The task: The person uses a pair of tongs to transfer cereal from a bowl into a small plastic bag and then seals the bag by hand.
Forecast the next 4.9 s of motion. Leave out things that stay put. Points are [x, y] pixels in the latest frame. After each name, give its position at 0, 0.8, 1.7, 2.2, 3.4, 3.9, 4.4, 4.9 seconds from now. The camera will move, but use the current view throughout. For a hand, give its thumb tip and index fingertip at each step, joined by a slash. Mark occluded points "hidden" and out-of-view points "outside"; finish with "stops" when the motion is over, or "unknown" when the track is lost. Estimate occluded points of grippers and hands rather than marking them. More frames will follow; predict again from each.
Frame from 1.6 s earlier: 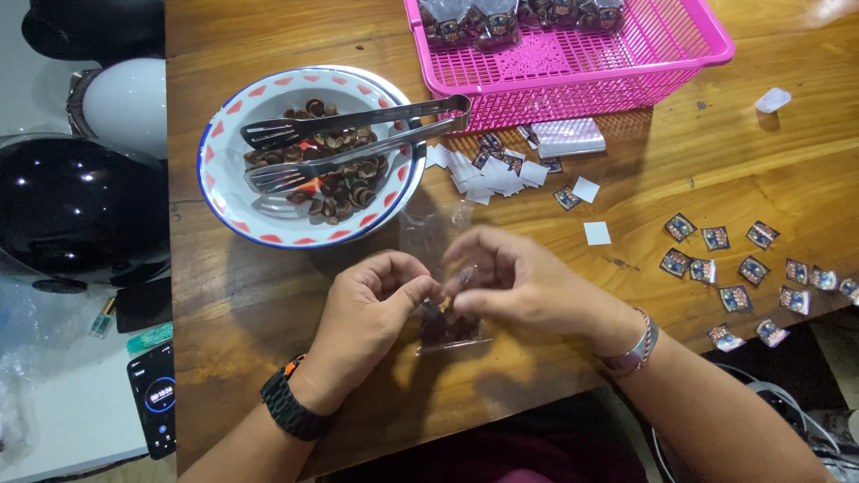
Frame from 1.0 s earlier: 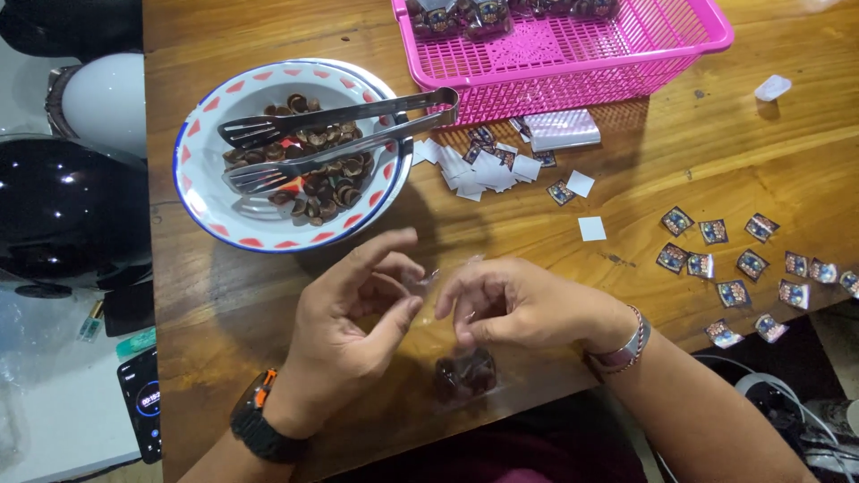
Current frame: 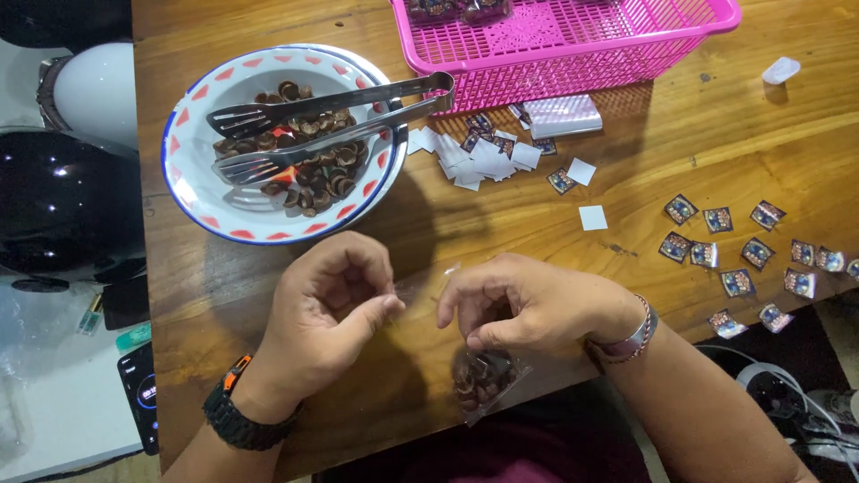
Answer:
small clear plastic bag filled with cereal: [481, 365] [469, 383] [464, 332] [460, 343] [467, 342] [465, 333] [446, 325] [451, 330]
left hand: [400, 299]/[379, 294] [407, 295]/[398, 302] [383, 261]/[382, 246] [378, 261]/[377, 253] [373, 262]/[384, 256] [381, 254]/[383, 243] [358, 257]/[378, 241] [364, 257]/[381, 255]
right hand: [467, 346]/[445, 328] [471, 355]/[429, 354] [449, 279]/[432, 266] [438, 324]/[415, 263] [445, 328]/[421, 287] [452, 279]/[430, 264] [444, 291]/[436, 288] [438, 300]/[436, 302]

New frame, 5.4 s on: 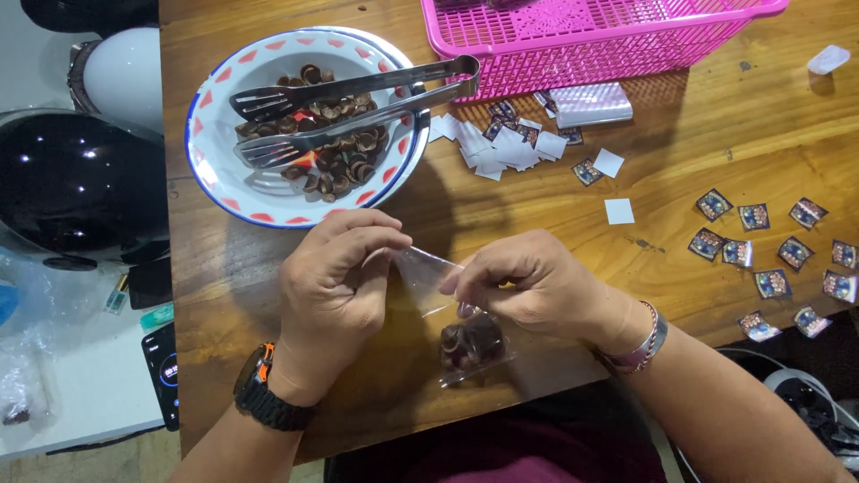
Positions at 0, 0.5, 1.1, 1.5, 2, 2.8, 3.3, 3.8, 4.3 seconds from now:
small clear plastic bag filled with cereal: [464, 326] [470, 287] [464, 290] [457, 284] [455, 282] [466, 299] [465, 304] [463, 305] [457, 293]
left hand: [380, 245]/[406, 246] [440, 275]/[424, 206] [437, 270]/[440, 231] [427, 265]/[430, 224] [430, 265]/[430, 227] [432, 275]/[402, 206] [434, 277]/[456, 278] [436, 289]/[445, 275] [437, 274]/[426, 277]
right hand: [469, 295]/[461, 308] [495, 265]/[472, 267] [479, 266]/[466, 274] [490, 257]/[466, 219] [473, 255]/[466, 223] [476, 259]/[466, 258] [476, 259]/[471, 256] [484, 262]/[469, 254] [470, 282]/[473, 266]

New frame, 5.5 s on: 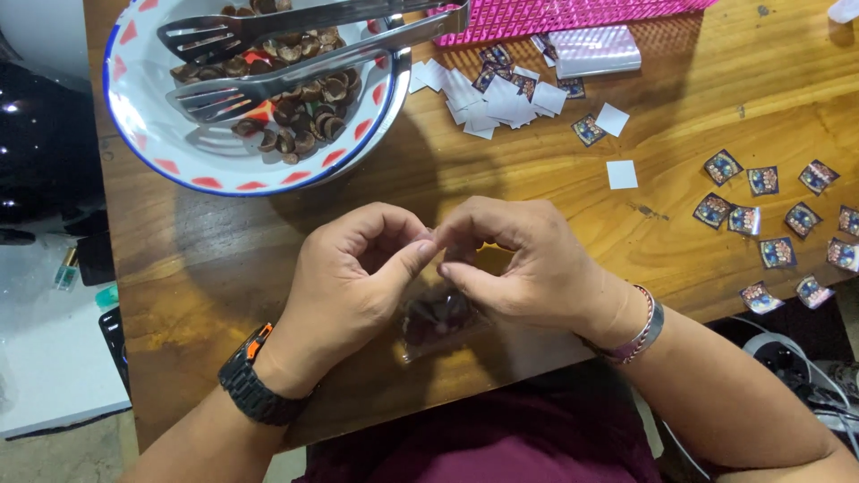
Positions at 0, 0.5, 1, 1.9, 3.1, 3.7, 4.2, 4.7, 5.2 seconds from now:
small clear plastic bag filled with cereal: [439, 313] [444, 333] [453, 339] [426, 272] [421, 284] [421, 260] [419, 261] [416, 276] [412, 266]
left hand: [434, 244]/[428, 249] [384, 278]/[411, 265] [416, 279]/[407, 283] [397, 239]/[407, 231] [420, 300]/[432, 255] [416, 271]/[429, 223] [428, 279]/[432, 236] [386, 290]/[446, 258] [402, 283]/[433, 251]
right hand: [451, 266]/[436, 250] [442, 280]/[438, 285] [443, 284]/[445, 287] [450, 249]/[437, 228] [444, 277]/[445, 280] [440, 249]/[440, 229] [443, 246]/[443, 242] [438, 247]/[436, 243] [642, 292]/[643, 262]

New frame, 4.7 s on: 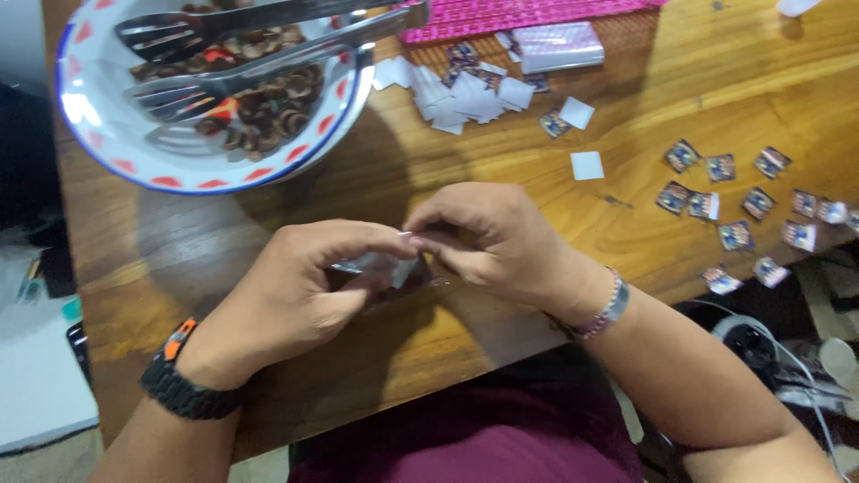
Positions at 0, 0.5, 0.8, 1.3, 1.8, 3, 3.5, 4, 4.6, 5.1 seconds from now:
small clear plastic bag filled with cereal: [389, 272] [386, 263] [387, 260] [384, 258] [382, 262] [376, 221] [383, 226] [384, 231] [376, 236] [385, 248]
small dark printed sticker label: [769, 272] [769, 272] [769, 272] [769, 272] [769, 272] [419, 259] [412, 255] [407, 254] [397, 257] [400, 271]
left hand: [360, 287]/[418, 253] [377, 280]/[406, 247] [377, 284]/[402, 248] [377, 285]/[401, 241] [378, 287]/[399, 248] [378, 246]/[379, 199] [383, 252]/[387, 204] [386, 261]/[391, 210] [381, 256]/[384, 207] [388, 274]/[396, 228]
right hand: [410, 243]/[408, 239] [608, 278]/[607, 249] [742, 311]/[752, 274] [720, 303]/[731, 277] [798, 295]/[798, 291] [425, 261]/[423, 275] [409, 256]/[412, 271] [405, 250]/[417, 281] [400, 251]/[422, 284] [408, 274]/[413, 254]

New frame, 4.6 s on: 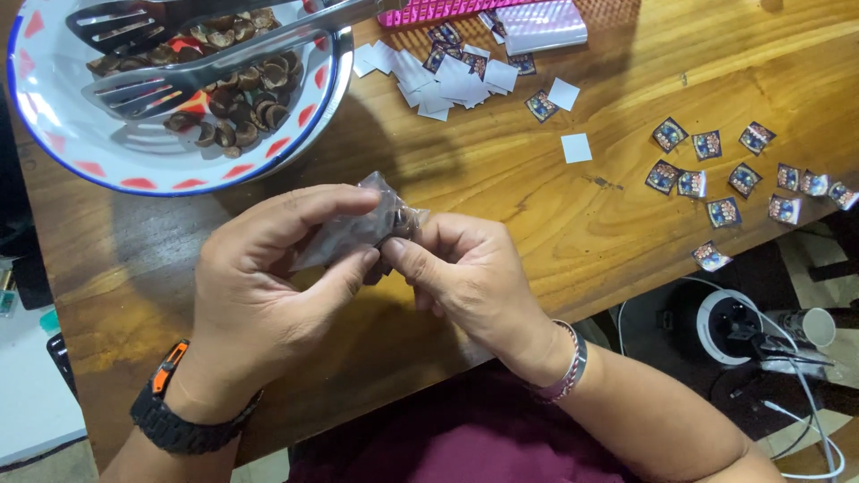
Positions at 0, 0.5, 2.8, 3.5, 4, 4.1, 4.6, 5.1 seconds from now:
empty small clear plastic bag: hidden hidden hidden [535, 18] outside outside [393, 174] [386, 140]
left hand: [371, 252]/[372, 200] [380, 269]/[385, 221] [390, 232]/[407, 221] [390, 246]/[407, 231] [395, 247]/[409, 233] [390, 244]/[408, 226] [375, 221]/[380, 200] [375, 225]/[375, 220]
right hand: [391, 245]/[415, 277] [400, 269]/[404, 248] outside [534, 49]/[573, 53] outside outside [441, 152]/[410, 153] [423, 155]/[408, 113]

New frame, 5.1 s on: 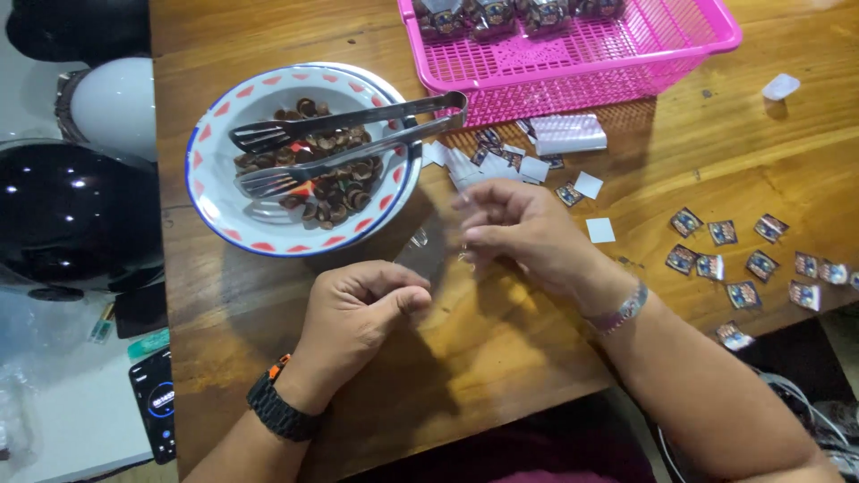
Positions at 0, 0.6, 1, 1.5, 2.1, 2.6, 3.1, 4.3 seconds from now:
empty small clear plastic bag: [440, 221] [423, 254] [426, 253] [425, 254] [421, 254] [417, 272] [434, 300] [423, 274]
left hand: [428, 287]/[428, 283] [439, 290]/[422, 303] [429, 281]/[402, 324] [421, 281]/[412, 295] [417, 293]/[399, 311] [434, 294]/[417, 309] [412, 291]/[402, 307] [413, 291]/[408, 275]
right hand: [469, 234]/[458, 200] [425, 324]/[450, 294] [435, 280]/[452, 289] [449, 291]/[454, 291] [463, 281]/[449, 290] [454, 291]/[449, 297] [454, 318]/[456, 321] [429, 308]/[467, 306]

